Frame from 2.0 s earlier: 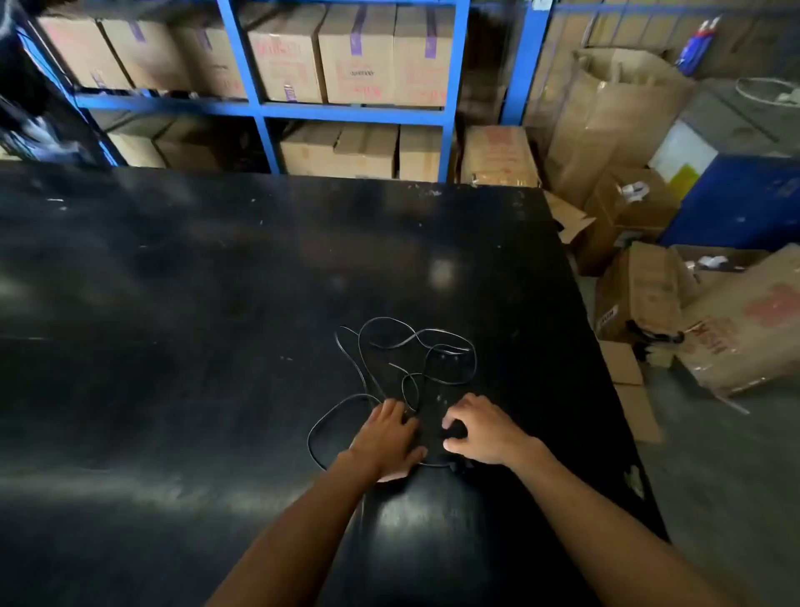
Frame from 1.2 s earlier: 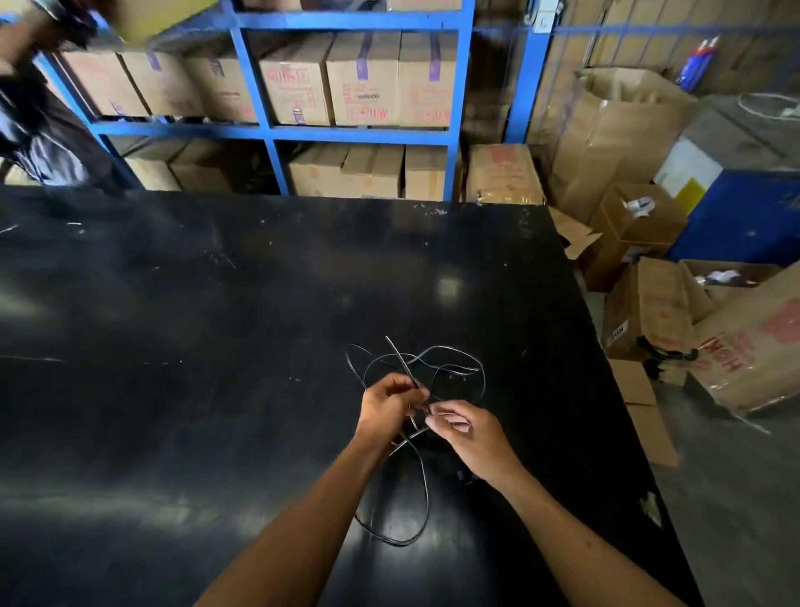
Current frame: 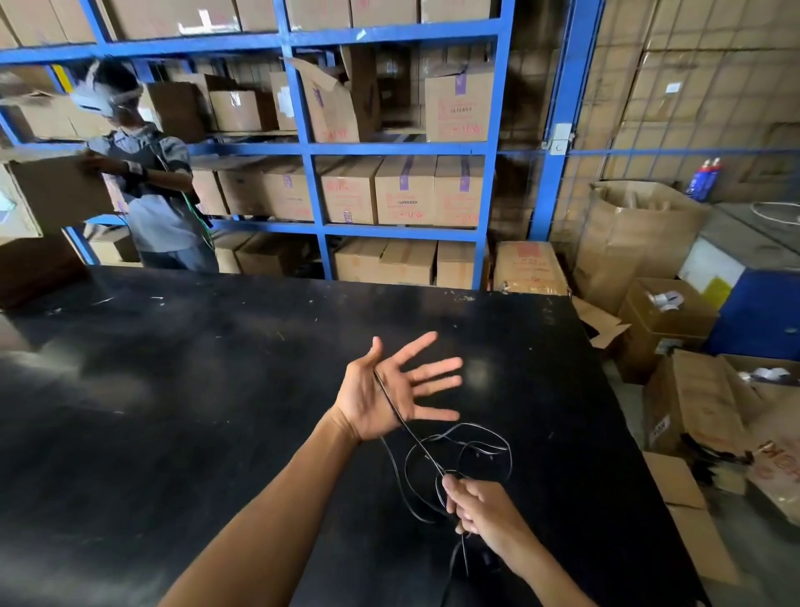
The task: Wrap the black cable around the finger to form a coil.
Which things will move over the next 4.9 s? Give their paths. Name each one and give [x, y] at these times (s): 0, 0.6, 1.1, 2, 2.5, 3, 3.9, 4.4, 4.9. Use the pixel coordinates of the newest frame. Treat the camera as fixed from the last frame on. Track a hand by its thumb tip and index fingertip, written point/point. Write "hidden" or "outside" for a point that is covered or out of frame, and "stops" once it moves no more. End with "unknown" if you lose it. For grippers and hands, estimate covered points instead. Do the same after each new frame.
black cable: [444, 466] [428, 448] [408, 425] [419, 418] [425, 386] [398, 371] [381, 434] [364, 320] [378, 457]
left hand: [391, 336]/[444, 345] [391, 361]/[429, 386] [323, 290]/[361, 278] [372, 323]/[414, 332] [396, 312]/[451, 322] [366, 323]/[401, 336] [387, 366]/[415, 416] [307, 267]/[360, 264] [395, 377]/[424, 440]
right hand: [442, 475]/[451, 512] [443, 373]/[443, 389] [419, 438]/[397, 450] [447, 388]/[428, 382] [428, 414]/[437, 441] [436, 356]/[425, 349] [405, 380]/[435, 389] [403, 412]/[384, 440] [405, 399]/[426, 399]

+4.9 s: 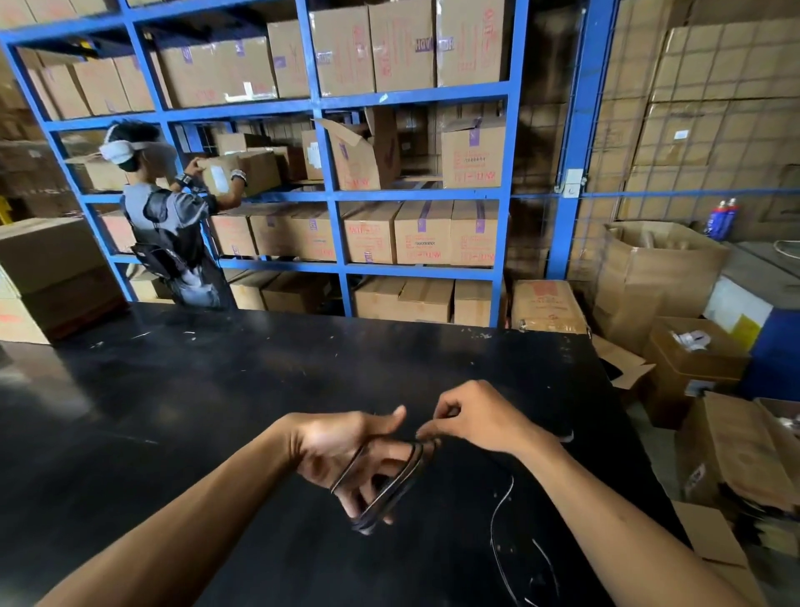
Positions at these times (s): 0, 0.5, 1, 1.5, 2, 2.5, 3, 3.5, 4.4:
black cable: [394, 488] [377, 378] [384, 351] [395, 439] [390, 340] [412, 417] [406, 393] [411, 380] [417, 365]
left hand: [411, 408]/[438, 470] [334, 331]/[374, 346] [343, 302]/[398, 309] [381, 380]/[415, 420] [345, 302]/[390, 299] [392, 342]/[443, 373] [377, 345]/[423, 366] [378, 326]/[430, 337] [376, 329]/[417, 334]
right hand: [420, 431]/[440, 431] [417, 419]/[402, 445] [430, 477]/[429, 506] [444, 393]/[446, 412] [407, 461]/[403, 465] [446, 413]/[442, 426] [447, 384]/[430, 391] [440, 442]/[448, 471] [446, 439]/[429, 444]

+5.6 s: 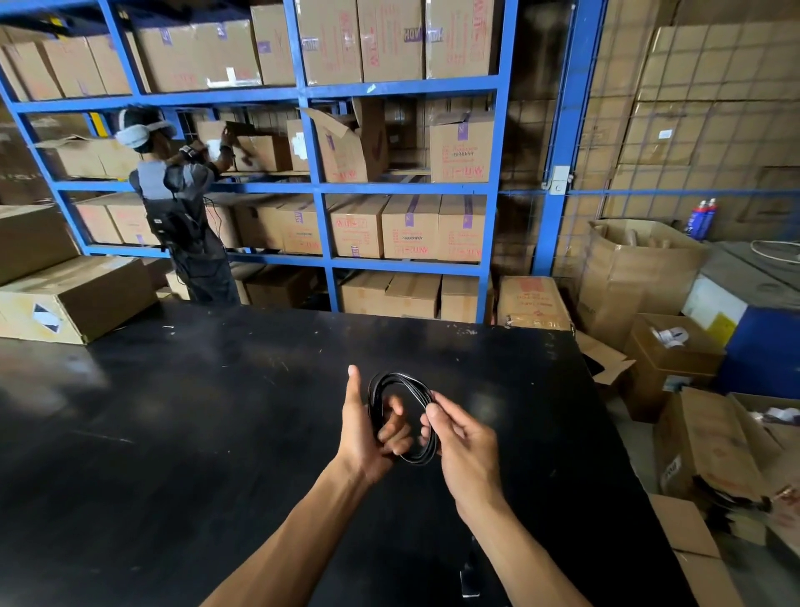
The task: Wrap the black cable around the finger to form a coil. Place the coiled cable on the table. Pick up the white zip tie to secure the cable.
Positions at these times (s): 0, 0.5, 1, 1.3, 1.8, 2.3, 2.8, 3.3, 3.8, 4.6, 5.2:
black cable: [404, 418] [407, 434] [422, 473] [442, 472] [408, 480] [435, 490] [457, 471] [457, 473] [456, 475] [456, 434] [464, 423]
small black cable clip with white backing: [470, 582] [470, 582] [470, 582] [470, 582] [470, 582] [483, 457] [476, 426] [449, 445] [452, 435] [452, 395] [454, 392]
left hand: [354, 365]/[397, 413] [365, 398]/[406, 422] [413, 436]/[422, 446] [430, 451]/[430, 441] [390, 458]/[395, 452] [421, 460]/[428, 454] [443, 437]/[455, 431] [440, 433]/[452, 431] [444, 432]/[453, 429] [433, 404]/[439, 392] [470, 462]/[466, 433]
right hand: [432, 409]/[431, 391] [435, 421]/[428, 405] [439, 445]/[437, 423] [449, 443]/[448, 442] [474, 557]/[463, 533] [495, 455]/[495, 450] [472, 436]/[458, 418] [459, 429]/[444, 427] [457, 437]/[465, 439] [470, 430]/[468, 416] [484, 411]/[475, 397]

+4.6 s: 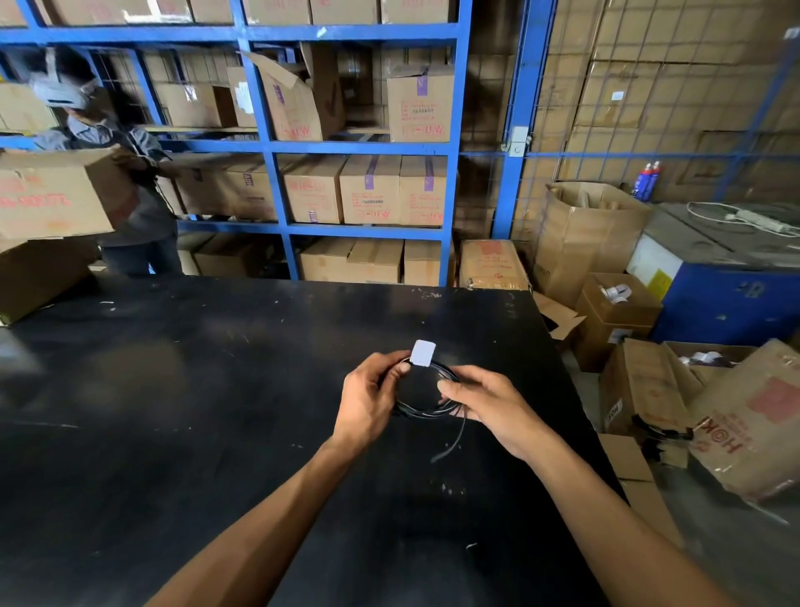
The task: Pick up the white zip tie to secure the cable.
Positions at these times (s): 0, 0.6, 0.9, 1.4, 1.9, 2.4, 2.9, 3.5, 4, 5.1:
black cable: [426, 390] [434, 380] [435, 391] [432, 421] [435, 434] [439, 441] [425, 494] [435, 511] [432, 510] [457, 461]
small black cable clip with white backing: [422, 353] [423, 350] [423, 361] [439, 445] [444, 477] [441, 480] [415, 529] [422, 548] [419, 545] [452, 492]
small black cable clip: [474, 553] [474, 553] [474, 553] [474, 553] [474, 553] [474, 553] [474, 553] [477, 553] [475, 551] [459, 421]
left hand: [403, 363]/[409, 351] [442, 416]/[437, 389] [424, 418]/[429, 400] [418, 384]/[422, 387] [419, 399]/[432, 389] [420, 414]/[428, 412] [407, 465]/[413, 464] [419, 480]/[425, 479] [419, 478]/[425, 477] [443, 427]/[452, 420]
right hand: [440, 386]/[438, 372] [453, 368]/[444, 355] [454, 377]/[443, 368] [439, 402]/[431, 379] [446, 391]/[431, 387] [453, 409]/[439, 405] [484, 558]/[471, 539] [487, 546]/[479, 552] [488, 551]/[487, 565] [460, 447]/[469, 439]

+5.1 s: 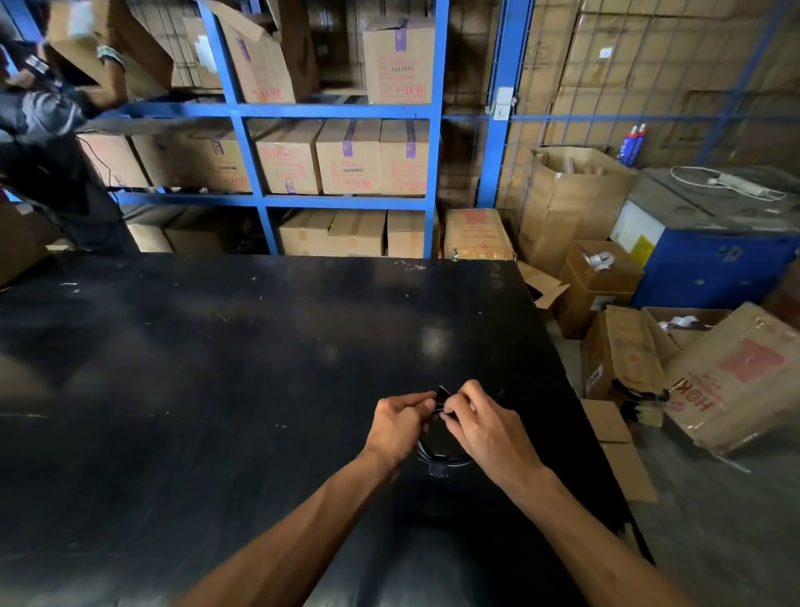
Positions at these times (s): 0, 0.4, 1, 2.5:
small black cable clip with white backing: [438, 468] [440, 458] [449, 470] [447, 433]
small black cable clip: [444, 397] [451, 391] [452, 419] hidden
left hand: [428, 404]/[437, 396] [433, 398]/[443, 391] [439, 418]/[446, 406] [418, 450]/[425, 431]
right hand: [446, 422]/[454, 415] [449, 411]/[460, 404] [454, 423]/[458, 419] [481, 447]/[478, 437]

